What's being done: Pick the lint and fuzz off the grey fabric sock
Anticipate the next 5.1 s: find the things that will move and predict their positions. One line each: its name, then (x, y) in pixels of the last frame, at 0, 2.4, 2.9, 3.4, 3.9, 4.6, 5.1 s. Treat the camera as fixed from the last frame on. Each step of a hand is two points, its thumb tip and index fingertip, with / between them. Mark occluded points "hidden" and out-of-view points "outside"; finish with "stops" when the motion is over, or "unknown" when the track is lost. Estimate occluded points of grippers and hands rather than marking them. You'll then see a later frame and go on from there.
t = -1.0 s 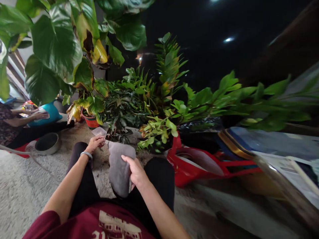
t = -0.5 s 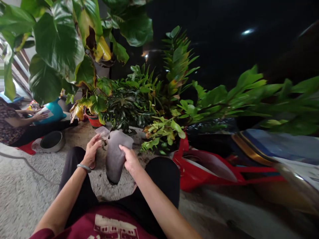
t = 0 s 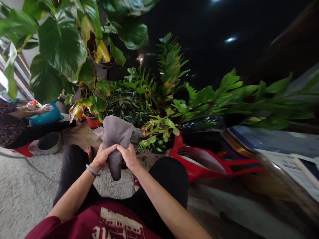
grey fabric sock: (116, 141) (117, 136) (122, 109) (130, 119) (125, 132) (112, 103) (107, 127)
left hand: (117, 145)/(116, 144) (119, 133)/(118, 133) (121, 111)/(121, 111) (127, 121)/(127, 118) (123, 134)/(123, 130) (110, 111)/(109, 108) (106, 128)/(104, 125)
right hand: (116, 144)/(117, 145) (128, 135)/(128, 137) (128, 134)/(128, 136) (130, 136)/(131, 138) (129, 137)/(129, 138) (127, 135)/(128, 137) (126, 135)/(127, 137)

